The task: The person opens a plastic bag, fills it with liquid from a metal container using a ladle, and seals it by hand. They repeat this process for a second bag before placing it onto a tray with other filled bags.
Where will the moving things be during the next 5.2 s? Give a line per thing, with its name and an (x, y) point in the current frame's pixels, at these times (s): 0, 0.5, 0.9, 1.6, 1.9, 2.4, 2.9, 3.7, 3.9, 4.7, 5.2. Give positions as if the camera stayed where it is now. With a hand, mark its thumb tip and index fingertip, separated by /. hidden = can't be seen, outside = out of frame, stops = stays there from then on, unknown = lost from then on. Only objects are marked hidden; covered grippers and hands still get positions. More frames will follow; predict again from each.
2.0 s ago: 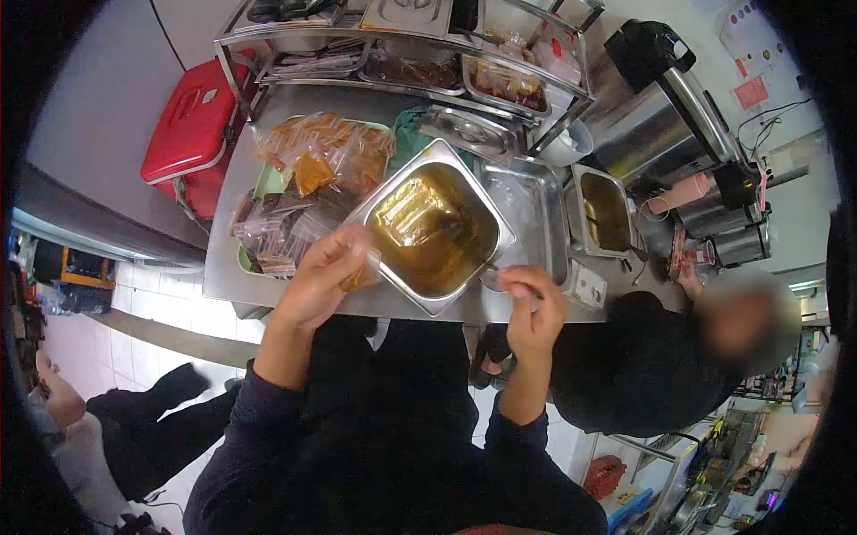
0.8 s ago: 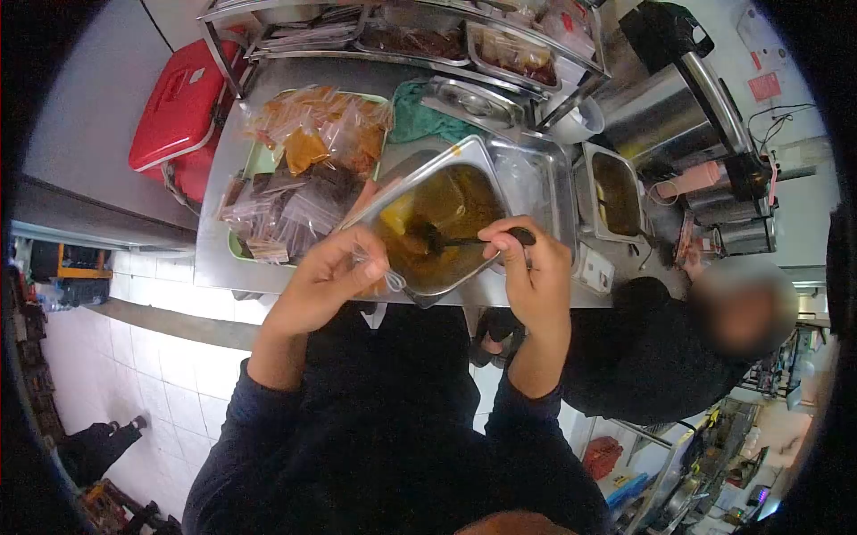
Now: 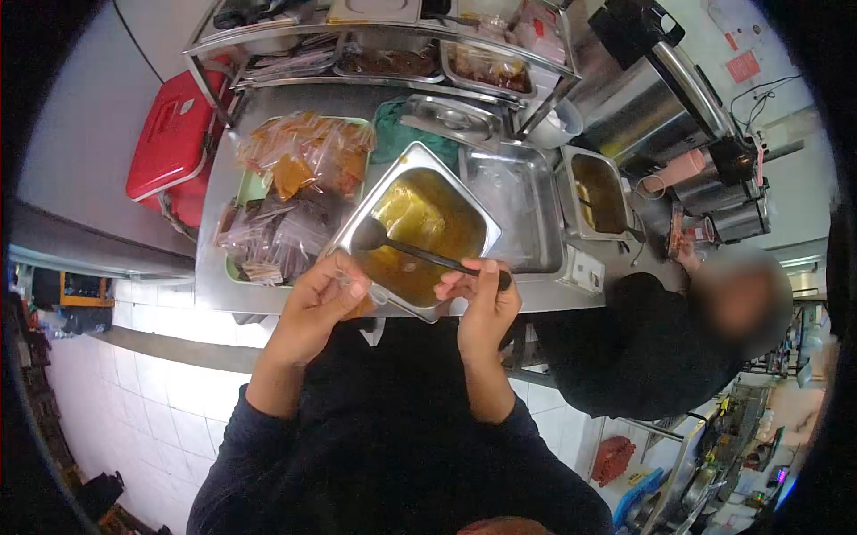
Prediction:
black ladle: (428, 255) (438, 239) (470, 220) (482, 243) (471, 253) (525, 210) (440, 217) (407, 267) (420, 245) (421, 275) (410, 274)
small clear zip bag: (359, 300) (344, 261) (321, 235) (388, 202) (384, 203) (363, 203) (333, 260) (336, 269) stops
left hand: (358, 284)/(359, 286) (330, 233)/(341, 235) (327, 230)/(325, 208) (416, 222)/(373, 157) (417, 220)/(372, 160) (394, 224)/(355, 164) (331, 247)/(336, 243) (330, 245)/(343, 247) (335, 254)/(346, 254) (331, 247)/(340, 249) (333, 247)/(341, 250)
right hand: (493, 261)/(468, 262) (515, 261)/(488, 257) (552, 259)/(525, 248) (578, 370)/(555, 312) (549, 370)/(529, 315) (608, 289)/(585, 261) (459, 244)/(459, 233) (449, 309)/(448, 289) (455, 298)/(455, 276) (469, 311)/(465, 300) (461, 312)/(455, 300)

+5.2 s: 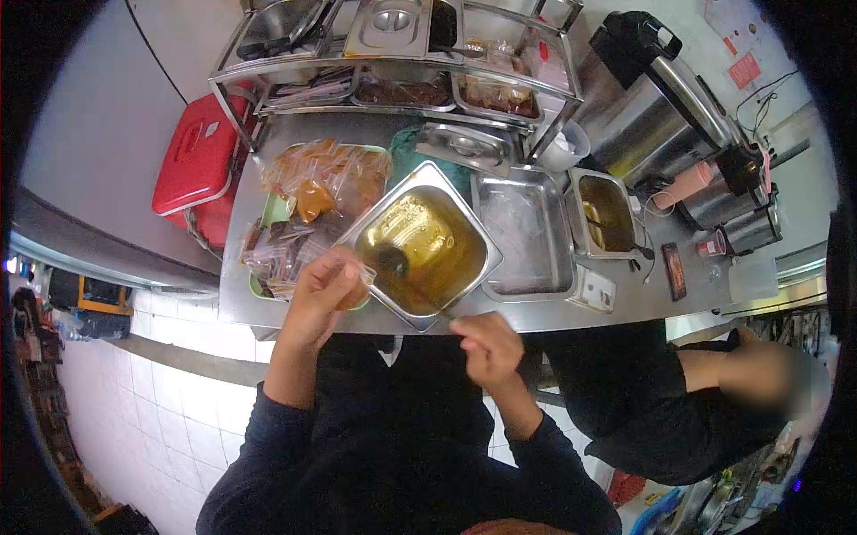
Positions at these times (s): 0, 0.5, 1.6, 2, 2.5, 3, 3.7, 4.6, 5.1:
black ladle: (423, 293) (465, 272) (406, 282) (439, 292) (456, 253) (459, 280) (445, 248) (490, 246) (486, 257)
small clear zip bag: (355, 285) (366, 283) (351, 289) (348, 291) (367, 296) (374, 297) (363, 266) (388, 225) (388, 226)
left hand: (352, 266)/(359, 269) (361, 260)/(365, 267) (346, 270)/(352, 273) (342, 269)/(348, 272) (362, 277)/(365, 282) (368, 282)/(369, 285) (355, 245)/(371, 243) (413, 240)/(385, 196) (417, 238)/(388, 190)
right hand: (471, 328)/(465, 317) (485, 322)/(481, 315) (445, 306)/(441, 295) (472, 315)/(460, 302) (472, 259)/(470, 255) (506, 271)/(486, 281) (514, 272)/(492, 270) (586, 347)/(564, 301) (567, 357)/(549, 313)

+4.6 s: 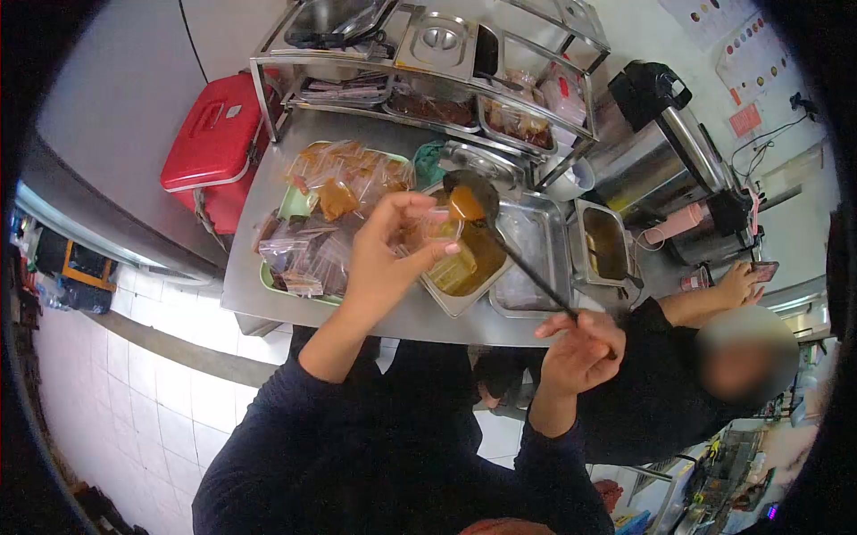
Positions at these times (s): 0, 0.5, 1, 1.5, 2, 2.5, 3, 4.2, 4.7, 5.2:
black ladle: (520, 262) (512, 272) (474, 247) stops
small clear zip bag: (428, 233) (427, 233) (437, 256) (461, 294) (432, 291) (420, 301) (398, 278) hidden hidden hidden
left hand: (450, 249)/(429, 205) (454, 248)/(432, 201) (458, 274)/(445, 235) (440, 293)/(443, 280) (424, 301)/(421, 292) (410, 312)/(401, 303) (344, 275)/(344, 270) (312, 363)/(279, 350) (332, 359)/(300, 337) (280, 344)/(244, 338)
right hand: (601, 352)/(583, 314) (583, 360)/(567, 323) (500, 288)/(535, 255) (494, 297)/(495, 293) (463, 290)/(458, 282) (441, 290)/(440, 287) (479, 269)/(470, 261) (451, 381)/(463, 376) (570, 319)/(592, 314) (569, 311)/(586, 294)

